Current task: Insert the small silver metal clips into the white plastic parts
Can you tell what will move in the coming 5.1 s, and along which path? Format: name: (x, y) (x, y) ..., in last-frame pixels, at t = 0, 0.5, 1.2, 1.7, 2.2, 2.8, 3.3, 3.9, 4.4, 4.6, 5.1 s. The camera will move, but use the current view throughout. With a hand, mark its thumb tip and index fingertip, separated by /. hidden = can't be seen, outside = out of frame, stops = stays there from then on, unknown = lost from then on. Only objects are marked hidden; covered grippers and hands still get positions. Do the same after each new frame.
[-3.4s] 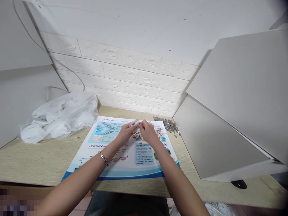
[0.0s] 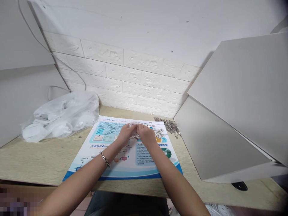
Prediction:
left hand: (138, 125)/(137, 129) (138, 126)/(138, 130) (139, 125)/(139, 120) (140, 126)/(141, 120) (140, 126)/(142, 120) (140, 125)/(141, 119) (140, 125)/(142, 120) (139, 124)/(140, 120) (139, 123)/(140, 121) stops
right hand: (138, 128)/(140, 129) (138, 128)/(140, 130) (142, 126)/(140, 123) (142, 126)/(141, 126) (142, 126)/(141, 126) (142, 124)/(140, 125) (141, 126)/(142, 126) (140, 125)/(140, 126) (139, 124)/(138, 125) stops

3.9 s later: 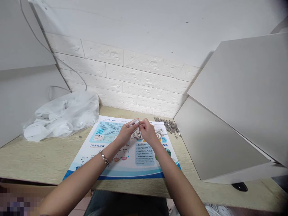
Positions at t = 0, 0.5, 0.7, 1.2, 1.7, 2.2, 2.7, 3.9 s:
round white plastic part: (135, 123) (134, 124) (135, 124) (135, 127) (135, 125) (126, 121) (127, 122) (135, 124)
small silver metal clip: hidden hidden hidden hidden hidden hidden (141, 132) (139, 124)
left hand: (139, 124)/(140, 120) (138, 123)/(139, 121) (138, 122)/(139, 122) (138, 123)/(140, 123) (140, 126)/(141, 126) (128, 119)/(127, 118) (130, 120)/(130, 119) (140, 126)/(138, 120)
right hand: (140, 125)/(140, 126) (139, 124)/(138, 125) (139, 124)/(138, 124) (140, 124)/(138, 125) (140, 127)/(139, 129) (145, 131)/(144, 131) (143, 134)/(143, 136) (140, 126)/(140, 127)

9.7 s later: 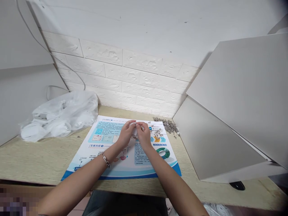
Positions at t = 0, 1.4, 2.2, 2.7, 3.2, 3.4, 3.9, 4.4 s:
round white plastic part: (135, 129) (127, 123) (135, 133) (135, 133) (134, 127) stops
small silver metal clip: hidden (137, 136) (140, 128) (138, 126) (138, 125) (139, 125) hidden hidden
left hand: (136, 124)/(136, 122) (131, 123)/(128, 118) (140, 128)/(142, 132) (140, 126)/(140, 130) (138, 124)/(138, 126) (137, 123)/(134, 115) (136, 124)/(137, 118) (137, 124)/(138, 117)
right hand: (138, 125)/(136, 124) (136, 138)/(138, 138) (141, 126)/(143, 128) (139, 128)/(138, 127) (139, 126)/(139, 126) (140, 126)/(138, 126) (141, 129)/(135, 125) (141, 128)/(135, 125)

